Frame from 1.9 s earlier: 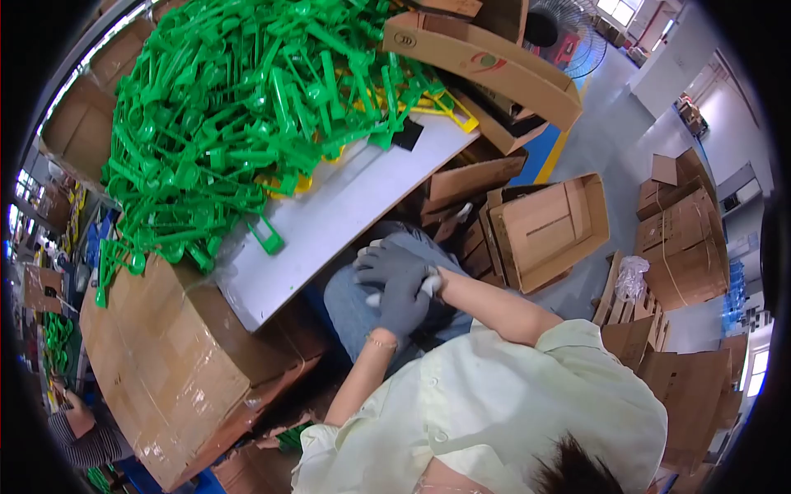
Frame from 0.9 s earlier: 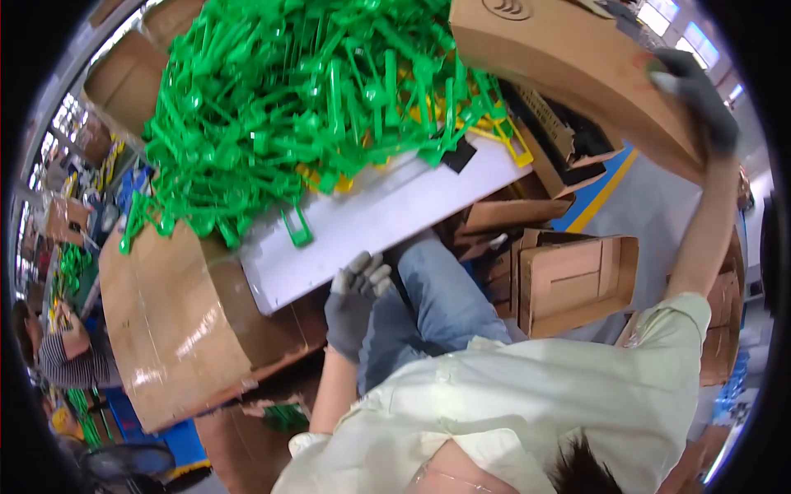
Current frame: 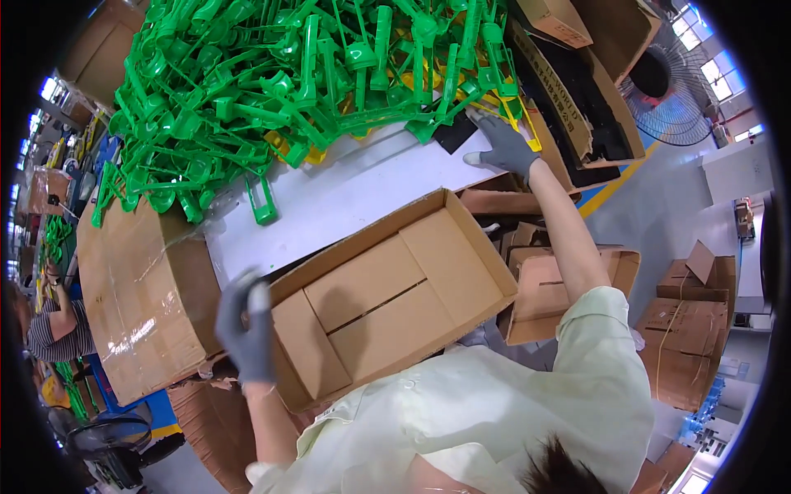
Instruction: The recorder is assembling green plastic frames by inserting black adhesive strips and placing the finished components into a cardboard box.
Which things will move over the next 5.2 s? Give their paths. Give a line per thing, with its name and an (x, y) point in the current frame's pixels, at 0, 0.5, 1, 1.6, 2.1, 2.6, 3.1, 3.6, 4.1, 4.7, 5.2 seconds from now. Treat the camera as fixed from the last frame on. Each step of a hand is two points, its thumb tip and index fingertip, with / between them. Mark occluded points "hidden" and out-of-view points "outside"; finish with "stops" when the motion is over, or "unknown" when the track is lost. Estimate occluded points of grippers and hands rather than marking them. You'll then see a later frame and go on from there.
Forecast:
green plastic frame: hidden hidden (345, 170) (298, 234) (290, 228) (338, 243) (398, 268) (395, 265) (395, 272) (396, 281) (436, 255)
stack of black strips: (454, 132) (435, 122) (432, 145) stops
black strip: hidden hidden hidden hidden hidden hidden (408, 249) (403, 258) (404, 262) (421, 257) (435, 253)
left hand: (262, 291)/(255, 273) (405, 123)/(405, 110) (298, 193)/(302, 177) (275, 249)/(260, 226) (268, 248)/(265, 239) (314, 267)/(321, 254) (379, 272)/(386, 269) (377, 276)/(383, 270) (382, 281)/(387, 273) (378, 281)/(381, 269) (411, 250)/(393, 244)
right hand: (468, 157)/(474, 115) (438, 149)/(428, 103) (433, 170)/(440, 127) (470, 162)/(470, 143) (467, 163)/(472, 145) (468, 160)/(469, 146) (430, 247)/(428, 246) (426, 255)/(431, 255) (427, 261)/(436, 251) (440, 282)/(446, 266) (443, 161)/(437, 147)

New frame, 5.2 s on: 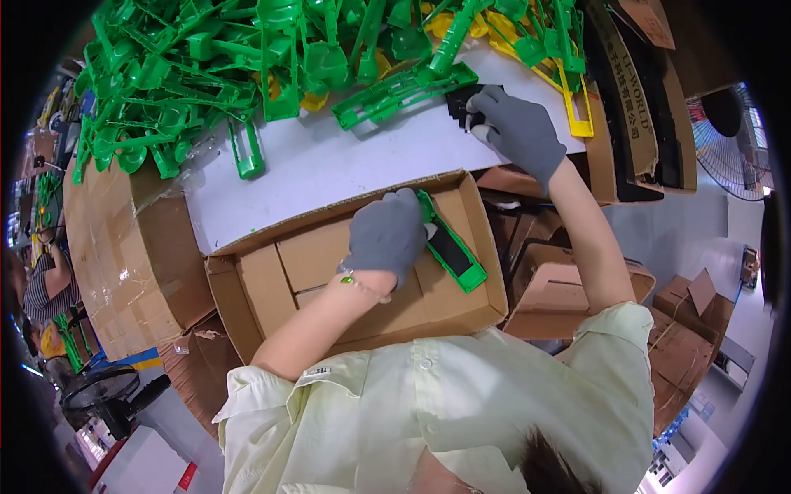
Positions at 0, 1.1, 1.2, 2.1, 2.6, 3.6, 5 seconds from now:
green plastic frame: hidden (321, 233) (359, 242) (386, 251) (396, 277) (404, 253) (404, 253)
green plastic frame: hidden (464, 77) (464, 77) (464, 77) (464, 77) hidden (393, 247)
black strip: hidden (500, 143) (484, 162) (409, 243) (410, 248) (410, 258) (410, 258)
left hand: (421, 225)/(402, 214) (288, 208)/(274, 168) (304, 226)/(301, 210) (377, 251)/(383, 235) (373, 280)/(377, 263) (492, 51)/(488, 45) (372, 258)/(376, 237)
right hand: (481, 126)/(476, 107) (523, 146)/(526, 127) (515, 170)/(514, 149) (434, 231)/(429, 211) (439, 274)/(448, 263) (507, 131)/(508, 110) (441, 236)/(454, 207)

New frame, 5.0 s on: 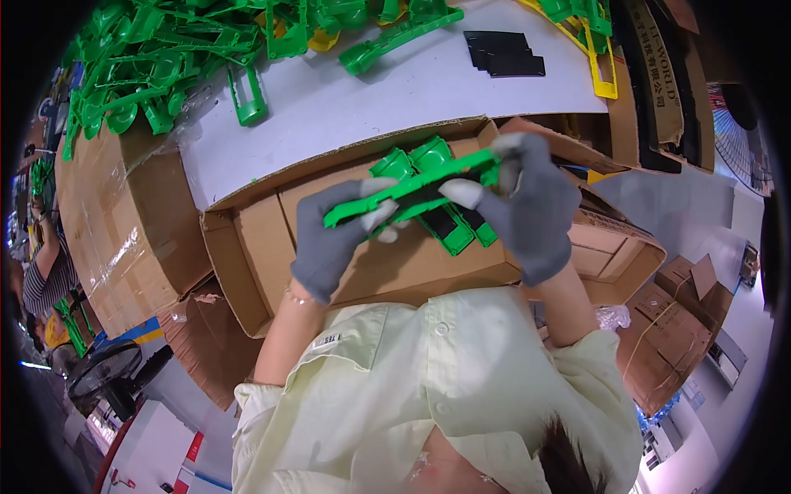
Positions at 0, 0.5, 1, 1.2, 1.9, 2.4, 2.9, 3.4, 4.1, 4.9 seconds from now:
green plastic frame: (414, 191) (394, 224) (386, 217) stops
green plastic frame: (400, 40) (400, 40) (400, 40) (411, 34) (243, 150) (343, 193) (369, 195) (379, 248) (356, 225) (357, 244)
green plastic frame: hidden hidden hidden hidden (310, 87) (310, 87) (310, 87) (310, 87) (310, 87) (240, 122)
black strip: (426, 194) (401, 227) (391, 218) stops
black strip: hidden hidden hidden hidden (532, 63) (380, 169) (401, 182) (381, 208) (363, 232) (362, 243)
left hand: (389, 205)/(393, 182) (363, 225)/(365, 212) (349, 126)/(328, 138) (369, 54)/(335, 59) (241, 148)/(252, 134) (329, 199)/(337, 173) (359, 193)/(366, 169) (360, 252)/(363, 232) (339, 208)/(303, 200) (233, 161)/(220, 149)
right hand: (463, 183)/(478, 153) (436, 227)/(445, 206) (514, 81)/(511, 55) (509, 74)/(507, 51) (537, 62)/(542, 54) (423, 151)/(413, 135) (423, 177)/(428, 157) (425, 241)/(435, 225) (531, 81)/(529, 58) (532, 79)/(535, 57)

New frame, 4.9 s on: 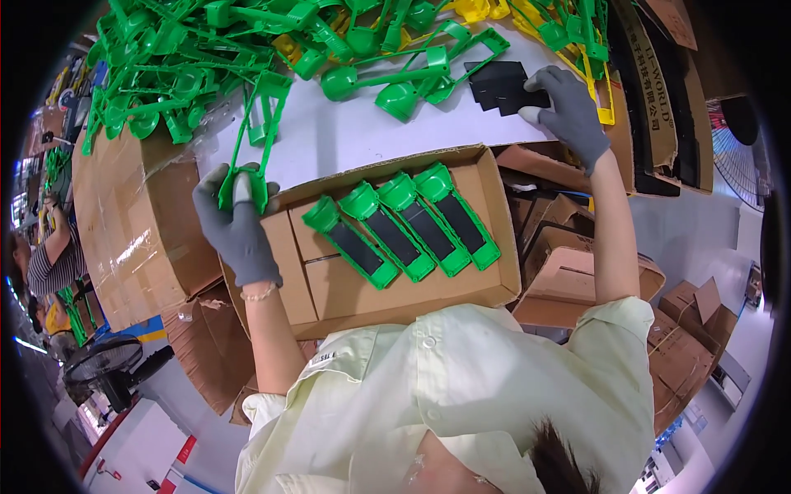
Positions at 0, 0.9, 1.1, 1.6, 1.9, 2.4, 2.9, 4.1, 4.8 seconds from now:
green plastic frame: (253, 142) (401, 208) (404, 212) (386, 249) (361, 269) (313, 262) (330, 261) stops
green plastic frame: (383, 74) (383, 74) (383, 74) (383, 74) (383, 74) (383, 74) (386, 69) (385, 196) (398, 204)
black strip: (522, 99) (425, 204) (420, 210) (372, 237) (350, 250) (321, 267) (335, 267) stops
black strip: hidden hidden hidden hidden hidden hidden (503, 85) (402, 192) (418, 201)
left hand: (246, 177)/(234, 165) (370, 214)/(382, 192) (380, 220)/(390, 198) (365, 255)/(367, 235) (339, 274)/(339, 260) (296, 251)/(280, 240) (333, 89)/(355, 60) (350, 212)/(363, 191) (368, 218)/(378, 198)
right hand: (531, 106)/(534, 84) (442, 205)/(438, 198) (434, 205)/(436, 190) (430, 250)/(435, 227) (405, 259)/(418, 245) (524, 100)/(528, 81) (521, 97)/(525, 77) (437, 178)/(444, 168) (446, 196)/(454, 182)

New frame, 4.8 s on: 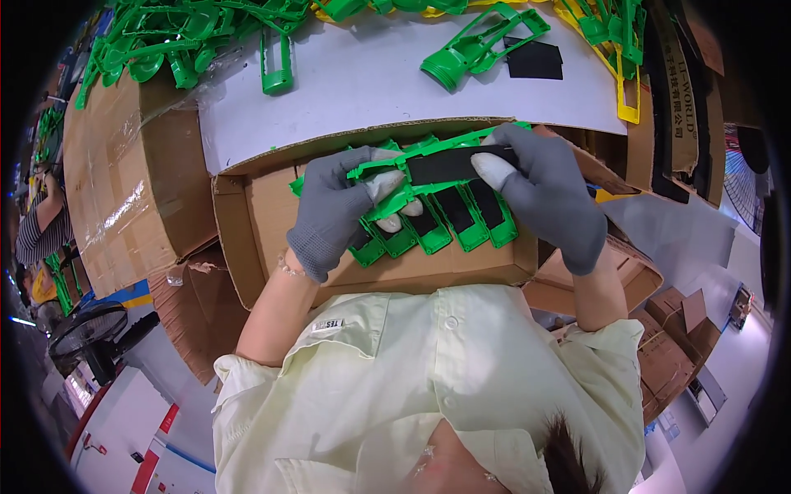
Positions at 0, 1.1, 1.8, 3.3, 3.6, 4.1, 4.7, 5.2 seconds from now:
green plastic frame: (435, 167) (306, 236) (311, 206) stops
green plastic frame: (466, 49) (466, 49) (468, 34) (445, 165) (453, 174) (448, 172) (440, 174) (439, 217)
black strip: (460, 165) (310, 240) (332, 217) stops
black strip: hidden hidden (560, 74) (465, 207) (486, 200) (470, 172) (454, 174) (445, 220)
left hand: (395, 178)/(406, 160) (281, 226)/(267, 215) (414, 53)/(442, 32) (435, 196)/(435, 147) (438, 208)/(436, 158) (408, 179)/(415, 153) (405, 185)/(410, 160) (403, 202)/(404, 186)
right hand: (480, 165)/(488, 153) (555, 87)/(556, 65) (565, 89)/(573, 82) (493, 216)/(497, 193) (497, 205)/(498, 189) (499, 171)/(494, 160) (490, 157)/(524, 125) (484, 226)/(495, 210)

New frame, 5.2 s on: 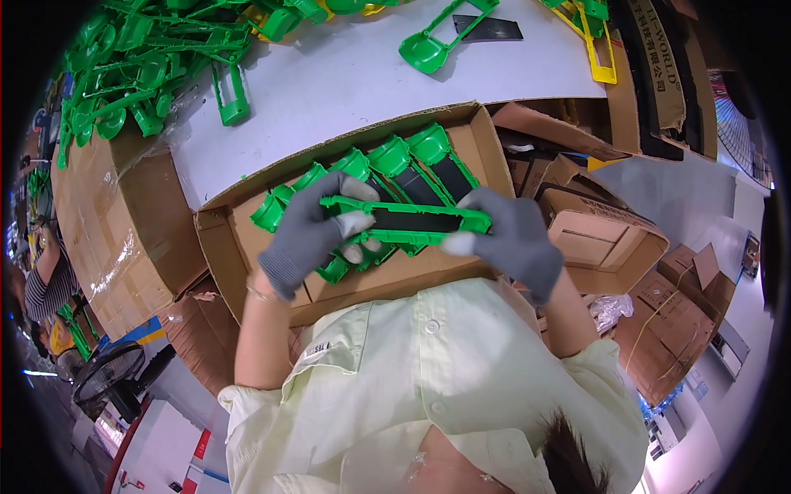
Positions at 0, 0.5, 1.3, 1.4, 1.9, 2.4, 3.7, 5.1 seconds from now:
green plastic frame: (447, 33) (452, 30) (391, 153) (399, 153) (409, 173) (414, 226) hidden hidden
green plastic frame: hidden hidden hidden hidden hidden hidden outside (399, 155)
black strip: (487, 28) (493, 30) (455, 104) (429, 147) (422, 172) (428, 229) hidden hidden
black strip: hidden hidden (475, 24) (475, 24) (475, 24) (475, 24) (491, 36) (415, 154)
left hand: (367, 212)/(368, 196) (431, 73)/(402, 67) (334, 151)/(345, 132) (348, 163)/(358, 145) (378, 183)/(384, 160) (389, 229)/(392, 213) (330, 13)/outside (355, 175)/(371, 145)
right hand: (461, 220)/(471, 201) (524, 50)/(528, 34) (507, 97)/(506, 89) (477, 137)/(474, 122) (454, 161)/(457, 142) (464, 229)/(461, 202) (475, 32)/(484, 26) (466, 139)/(453, 125)

